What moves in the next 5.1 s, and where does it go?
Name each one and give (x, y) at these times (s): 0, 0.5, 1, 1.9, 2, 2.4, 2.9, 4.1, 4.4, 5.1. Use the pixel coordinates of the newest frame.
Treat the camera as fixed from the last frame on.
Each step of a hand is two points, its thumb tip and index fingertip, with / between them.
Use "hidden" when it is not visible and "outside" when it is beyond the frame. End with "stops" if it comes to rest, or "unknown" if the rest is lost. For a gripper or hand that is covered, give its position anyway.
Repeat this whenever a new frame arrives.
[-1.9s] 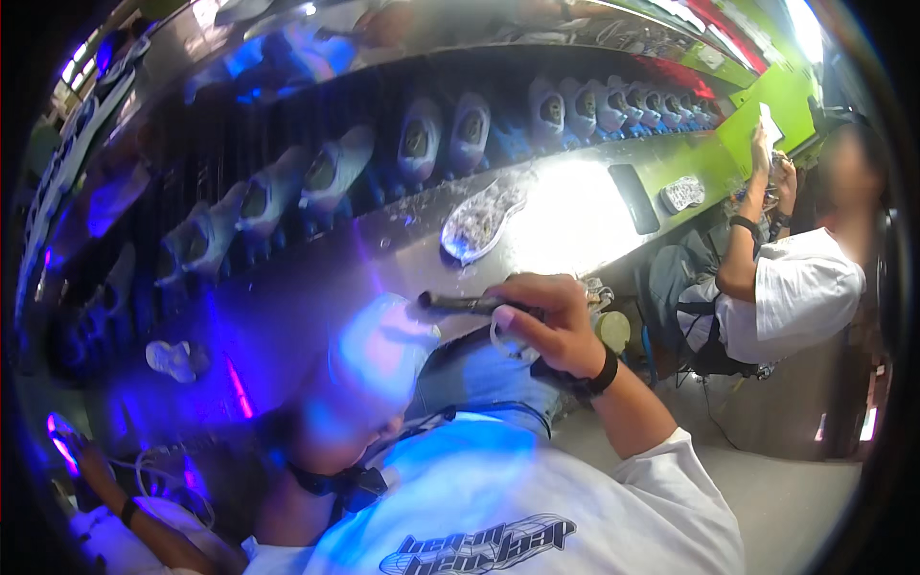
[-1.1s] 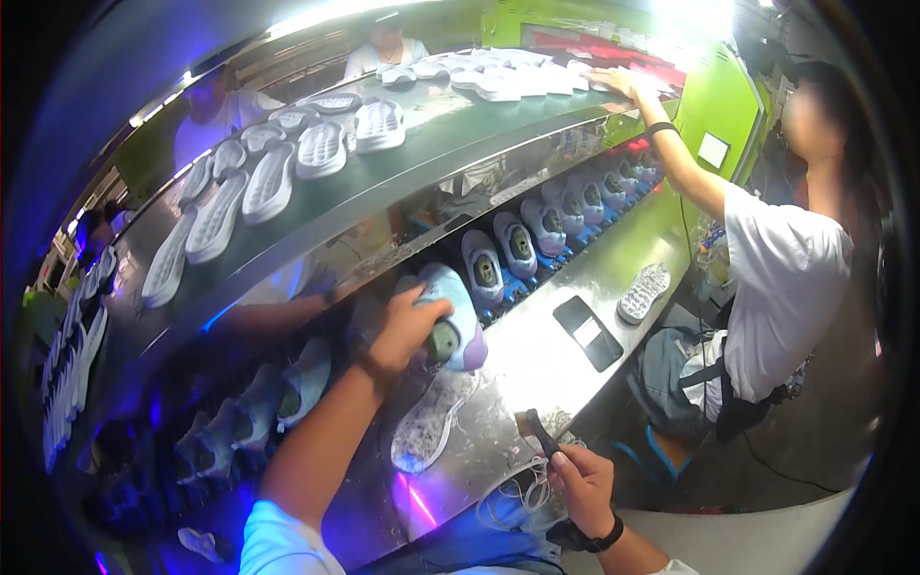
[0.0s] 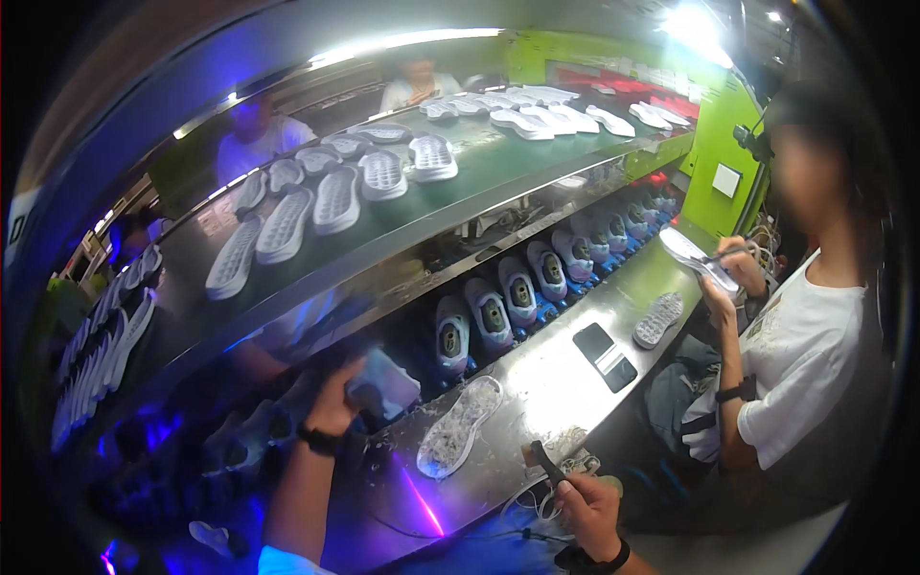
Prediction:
black-handled glue brush: (549, 467) (433, 523) (380, 538) (376, 574) outside outside (373, 565) (368, 539) (356, 544) outside
light blue shoe upper on last: (382, 385) (295, 520) outside outside outside outside (347, 554) (299, 522) (335, 560) (330, 563)
left hand: (351, 363)/(365, 361) (322, 543)/(283, 505) outside/(323, 569) outside outside outside/(317, 559) (341, 567)/(313, 535) (316, 552)/(274, 504) outside/(295, 523) outside/(299, 538)
right hand: (559, 485)/(549, 487) (449, 541)/(451, 533) (396, 546)/(403, 545) outside outside outside (401, 571)/(393, 557) (386, 552)/(389, 544) (378, 556)/(378, 546) outside/(402, 573)

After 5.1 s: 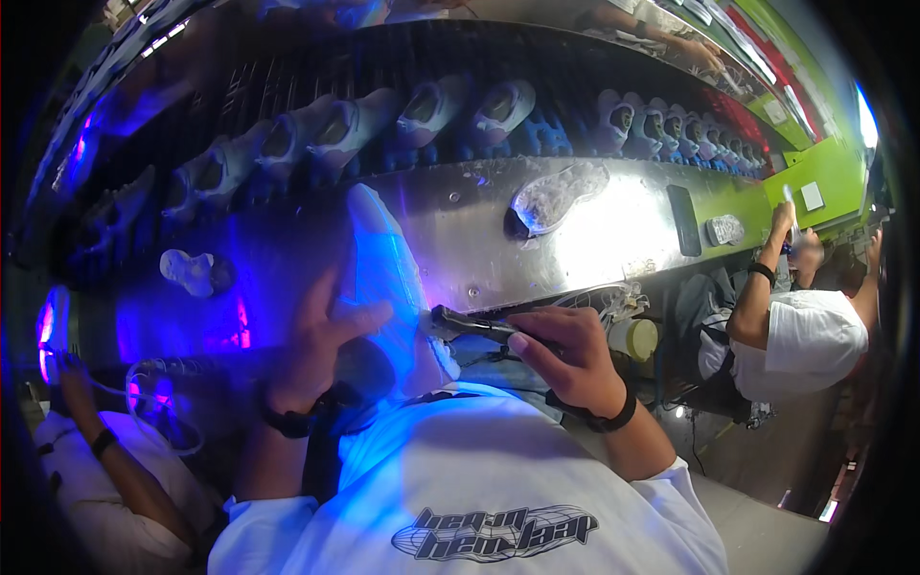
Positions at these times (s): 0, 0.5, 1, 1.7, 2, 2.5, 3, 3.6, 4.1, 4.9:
black-handled glue brush: (474, 326) (505, 334) (510, 295) (530, 293) (533, 274) (536, 262) (532, 268) (638, 255) (617, 266) (575, 279)
light blue shoe upper on last: (392, 295) (391, 286) (405, 282) (411, 286) (425, 291) (420, 285) (434, 316) (574, 142) (570, 115) (570, 115)
light blue shoe upper on last: (502, 112) (502, 112) (502, 112) (502, 112) (502, 112) (502, 112) (502, 112) (502, 112) (496, 132) (488, 165)
left hand: (382, 306)/(374, 246) (370, 274)/(371, 235) (385, 269)/(375, 219) (373, 282)/(369, 244) (415, 346)/(389, 257) (399, 311)/(438, 323) (406, 298)/(448, 312) (589, 147)/(565, 104) (590, 109)/(578, 94) (395, 144)/(405, 137)
right hand: (513, 339)/(507, 325) (546, 348)/(542, 329) (556, 314)/(553, 297) (587, 311)/(583, 289) (599, 286)/(596, 258) (583, 276)/(576, 249) (565, 280)/(554, 274) (642, 276)/(630, 271) (624, 285)/(614, 281) (586, 303)/(582, 290)

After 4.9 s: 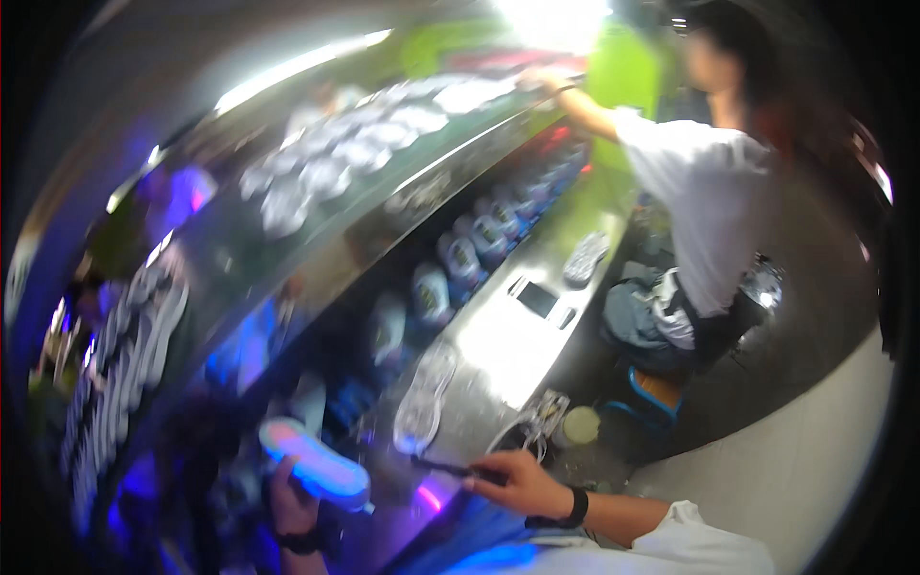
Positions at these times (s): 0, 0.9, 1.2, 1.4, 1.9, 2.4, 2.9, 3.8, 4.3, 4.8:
black-handled glue brush: (453, 469) (394, 530) (405, 546) (398, 539) (418, 566) (412, 538) (376, 523) (388, 524) (382, 528) (408, 553)
light blue shoe upper on last: (316, 463) outside outside outside outside (382, 542) (344, 528) (335, 535) (372, 560) (354, 556)
left hand: (287, 458)/(295, 444) outside/(358, 569) outside/(367, 572) outside/(368, 574) (401, 572)/(357, 559) (388, 553)/(345, 527) (365, 541)/(327, 516) (349, 550)/(302, 523) outside/(326, 538) (345, 574)/(315, 538)
right hand: (470, 480)/(470, 467) (409, 532)/(414, 530) (420, 544)/(420, 538) (413, 539)/(417, 534) (440, 565)/(438, 560) (440, 536)/(428, 527) (397, 524)/(387, 515) (408, 529)/(407, 520) (406, 533)/(400, 522) (432, 551)/(426, 540)

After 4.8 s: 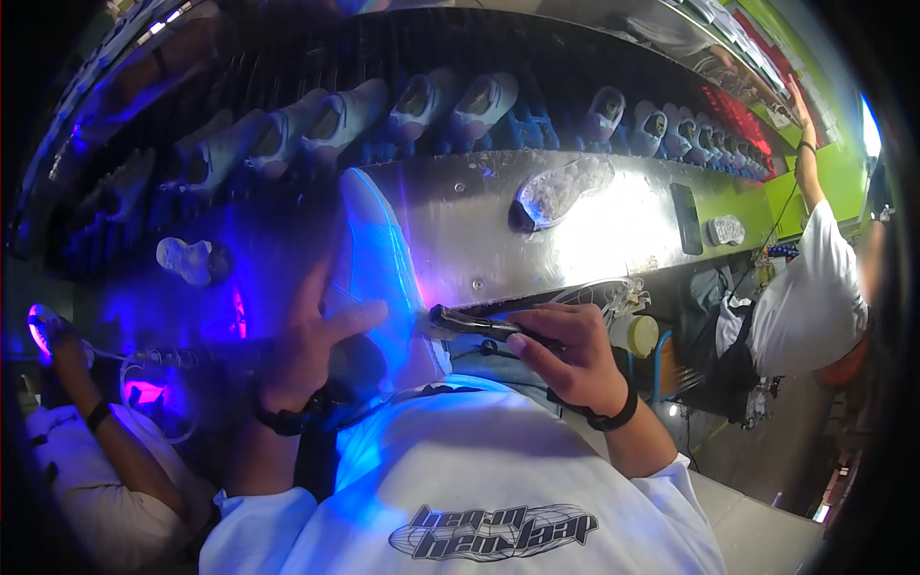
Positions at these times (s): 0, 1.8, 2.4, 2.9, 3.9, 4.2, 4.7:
black-handled glue brush: (474, 325) (520, 273) (567, 257) (614, 252) (592, 255) (613, 272) (532, 261)
light blue shoe upper on last: (382, 285) (424, 276) (522, 228) (598, 94) (527, 101) stops
light blue shoe upper on last: (482, 108) (482, 108) (482, 108) (482, 108) (463, 108) (455, 112) (356, 191)
left hand: (376, 304)/(360, 230) (402, 300)/(436, 312) (469, 209)/(486, 197) (578, 113)/(579, 90) (478, 120)/(469, 81) (471, 104)/(443, 85) (338, 195)/(332, 160)
right hand: (514, 341)/(509, 323) (556, 286)/(552, 268) (590, 280)/(586, 273) (624, 275)/(614, 273) (604, 283)/(592, 290) (622, 305)/(617, 296) (551, 296)/(544, 306)

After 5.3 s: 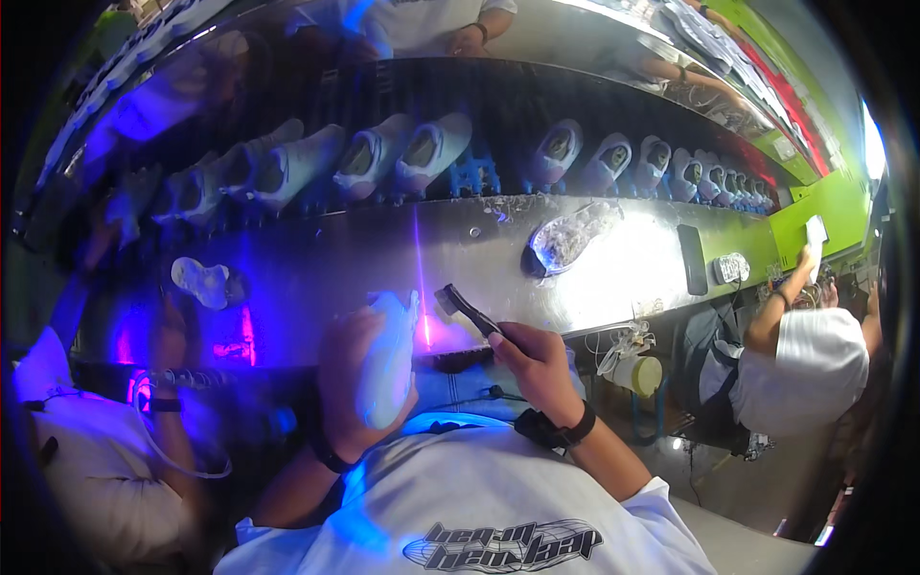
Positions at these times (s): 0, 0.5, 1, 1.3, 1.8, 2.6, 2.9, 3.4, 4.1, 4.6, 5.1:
black-handled glue brush: (471, 313) (441, 346) (435, 354) (450, 379) (500, 367) (446, 294) (440, 307) (453, 305) (454, 317) (451, 365) (462, 347)
light blue shoe upper on last: (385, 359) (379, 370) (377, 374) (387, 371) (430, 331) (392, 260) (381, 247) (366, 277) (381, 332) (359, 309) (365, 309)
left hand: (407, 373)/(390, 325) (401, 383)/(385, 343) (397, 381)/(382, 347) (408, 380)/(388, 330) (428, 350)/(418, 287) (414, 309)/(402, 248) (394, 305)/(381, 254) (371, 312)/(341, 235) (383, 368)/(372, 271) (354, 332)/(354, 254) (341, 294)/(354, 260)
right hand: (494, 337)/(491, 337) (463, 358)/(460, 358) (464, 370)/(466, 375) (477, 396)/(475, 394) (521, 391)/(518, 373) (471, 312)/(465, 294) (460, 323)/(457, 308) (476, 328)/(474, 318) (483, 341)/(484, 326) (486, 383)/(484, 370) (504, 371)/(506, 347)

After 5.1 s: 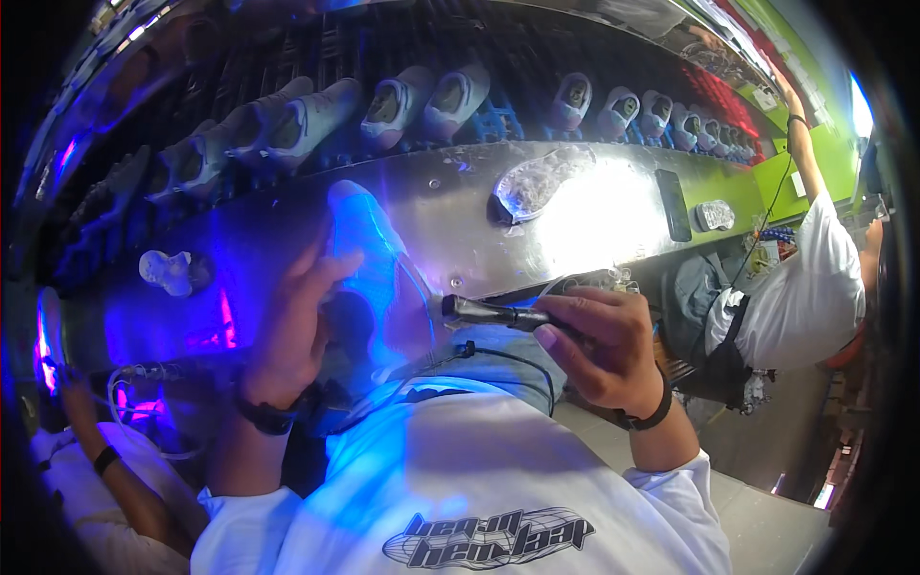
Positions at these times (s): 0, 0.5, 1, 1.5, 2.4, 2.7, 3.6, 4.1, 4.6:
black-handled glue brush: (492, 313) (482, 266) (460, 251) (468, 265) (571, 252) (569, 255) (477, 271) (390, 281) (371, 320)
light blue shoe upper on last: (381, 282) (389, 273) (367, 275) (370, 287) (540, 93) (529, 97) (474, 102) stops
light blue shoe upper on last: (454, 101) (454, 101) (454, 101) (454, 101) (454, 101) (454, 101) (316, 180) (306, 338) (311, 345)
left hand: (346, 265)/(353, 224) (338, 266)/(373, 274) (346, 294)/(375, 315) (332, 283)/(385, 305) (537, 103)/(529, 71) (513, 94)/(508, 74) (326, 196)/(312, 153) (335, 345)/(310, 307) (338, 351)/(315, 323)
right hand: (540, 335)/(539, 310) (549, 283)/(545, 251) (508, 267)/(502, 238) (493, 284)/(490, 270) (577, 274)/(571, 270) (577, 279)/(572, 273) (492, 302)/(494, 293) (407, 298)/(411, 299) (391, 329)/(391, 324)

